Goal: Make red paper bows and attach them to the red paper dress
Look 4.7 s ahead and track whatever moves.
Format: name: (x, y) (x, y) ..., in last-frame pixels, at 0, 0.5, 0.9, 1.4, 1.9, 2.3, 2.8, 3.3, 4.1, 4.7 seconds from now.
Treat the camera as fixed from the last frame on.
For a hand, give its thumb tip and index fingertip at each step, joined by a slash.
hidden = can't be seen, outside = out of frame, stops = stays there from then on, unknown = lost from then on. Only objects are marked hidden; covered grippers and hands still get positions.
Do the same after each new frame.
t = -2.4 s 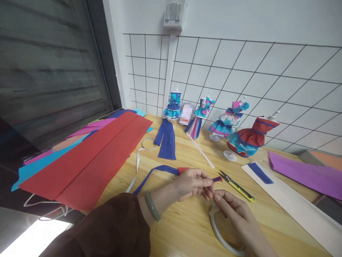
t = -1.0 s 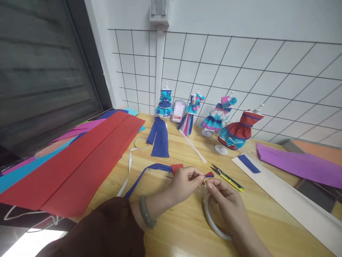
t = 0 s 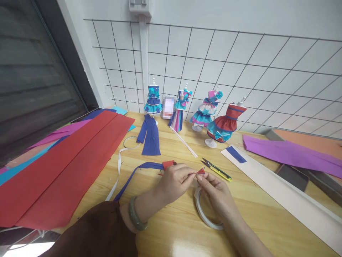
left hand: (194, 175)/(201, 176) (194, 176)/(201, 177) (196, 176)/(200, 178) (194, 177)/(197, 175) (193, 177)/(198, 177) (194, 177)/(199, 178) (196, 178)/(198, 176) (199, 178)/(199, 179) (195, 175)/(194, 178) (193, 177)/(195, 180)
right hand: (198, 177)/(198, 182) (199, 176)/(201, 186) (199, 177)/(198, 174) (197, 175)/(197, 179) (197, 175)/(196, 178) (197, 176)/(197, 176) (197, 177)/(198, 177) (198, 177)/(198, 178) (195, 180)/(193, 177) (195, 180)/(194, 178)

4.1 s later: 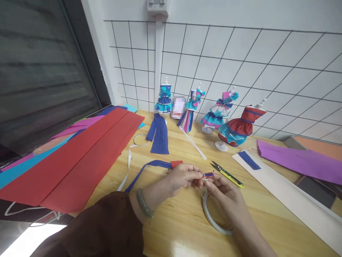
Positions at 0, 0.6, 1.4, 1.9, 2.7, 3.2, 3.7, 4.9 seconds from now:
red and blue paper bow: (206, 176) (205, 178) (204, 181) (204, 180) (208, 177) (206, 174) (203, 169) (203, 171)
left hand: (206, 176)/(205, 180) (204, 178)/(205, 182) (202, 182)/(202, 185) (201, 179)/(203, 187) (202, 178)/(207, 180) (201, 175)/(204, 179) (200, 171)/(204, 174) (202, 173)/(203, 175)
right hand: (206, 182)/(204, 179) (206, 182)/(204, 180) (206, 185)/(202, 177) (206, 184)/(204, 184) (208, 179)/(208, 186) (206, 179)/(204, 181) (204, 181)/(202, 184) (207, 179)/(204, 177)

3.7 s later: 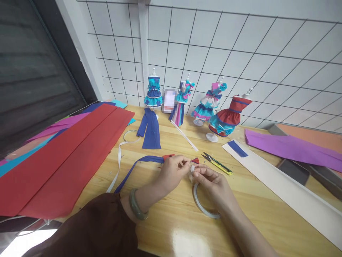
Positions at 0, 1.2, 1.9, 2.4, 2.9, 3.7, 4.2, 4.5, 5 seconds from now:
red and blue paper bow: (193, 161) (194, 163) (195, 165) (195, 164) (196, 166) (194, 173) (195, 174) (195, 173) (200, 166)
left hand: (191, 163)/(195, 165) (193, 165)/(194, 167) (193, 167)/(195, 169) (195, 165)/(194, 170) (196, 168)/(196, 173) (192, 175)/(194, 179) (194, 174)/(196, 181) (194, 174)/(195, 180) (200, 170)/(200, 167)
right hand: (195, 173)/(193, 175) (197, 170)/(194, 169) (195, 171)/(193, 174) (197, 168)/(194, 170) (197, 170)/(194, 166) (195, 178)/(191, 177) (197, 176)/(194, 178) (198, 177)/(195, 178) (201, 170)/(200, 177)

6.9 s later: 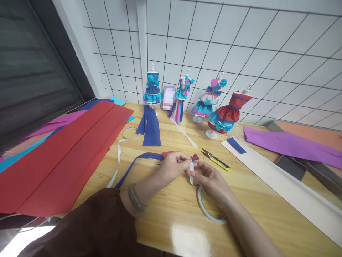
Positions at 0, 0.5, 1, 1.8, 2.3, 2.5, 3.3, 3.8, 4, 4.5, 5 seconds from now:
red and blue paper bow: (193, 158) (191, 156) (189, 157) (199, 168) (199, 170) (199, 170) (194, 160) (196, 164) (196, 166) (193, 166) (192, 165)
yellow thread snips: (216, 161) (216, 161) (220, 165) (212, 177) (211, 177) (210, 177) (219, 167) (226, 169) stops
left hand: (193, 163)/(192, 163) (193, 161)/(190, 160) (192, 160)/(187, 159) (200, 169)/(199, 171) (202, 171)/(198, 173) (201, 171)/(199, 172) (195, 158)/(192, 164) (193, 164)/(196, 169) (191, 165)/(193, 173) (190, 164)/(192, 171) (191, 156)/(195, 166)
right hand: (191, 172)/(190, 164) (213, 160)/(211, 155) (221, 165)/(217, 168) (213, 174)/(215, 189) (211, 175)/(208, 187) (211, 176)/(205, 184) (213, 169)/(211, 158) (197, 167)/(193, 154) (198, 168)/(193, 156) (195, 173)/(191, 159) (199, 168)/(193, 162)

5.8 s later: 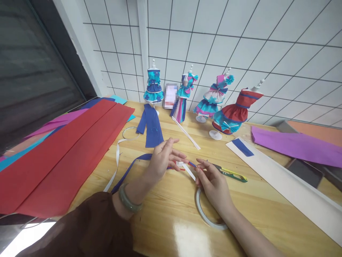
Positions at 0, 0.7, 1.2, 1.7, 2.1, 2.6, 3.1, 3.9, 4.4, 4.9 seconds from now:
white tape roll: (213, 207) (222, 215) stops
left hand: (172, 138)/(178, 140) (191, 156)/(190, 157) (195, 167)/(194, 164) (195, 164)/(195, 165) (198, 172)/(194, 171) (196, 172)/(194, 171) (195, 172)/(193, 172) (199, 171)/(195, 171) (197, 171)/(195, 168) (195, 167)/(193, 168)
right hand: (197, 167)/(196, 160) (202, 168)/(199, 157) (200, 174)/(197, 160) (203, 167)/(200, 164) (198, 170)/(197, 165) (197, 170)/(195, 165) (198, 170)/(199, 165) (199, 170)/(199, 163) (199, 170)/(197, 167) (201, 167)/(197, 163)

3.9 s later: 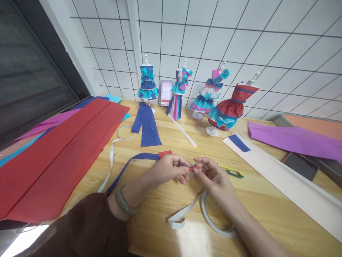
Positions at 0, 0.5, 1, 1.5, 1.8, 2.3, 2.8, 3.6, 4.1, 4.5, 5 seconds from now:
red and blue paper bow: (193, 168) (190, 165) (189, 162) (189, 163) (188, 162) (189, 173) (189, 175) (194, 170) (190, 170) (192, 168) (190, 170)
left hand: (195, 170)/(191, 169) (193, 169)/(191, 166) (191, 165)/(189, 166) (190, 164)/(189, 165) (190, 162)/(189, 164) (194, 176)/(192, 177) (191, 180)/(190, 182) (195, 168)/(190, 163) (191, 170)/(190, 167) (189, 165)/(188, 162) (190, 166)/(189, 166)
right hand: (195, 168)/(194, 161) (195, 168)/(193, 165) (197, 165)/(193, 161) (192, 170)/(190, 172) (189, 173)/(187, 175) (195, 168)/(195, 174) (196, 164)/(197, 174) (198, 164)/(198, 169) (195, 168)/(193, 167) (199, 165)/(196, 168) (194, 167)/(193, 169)

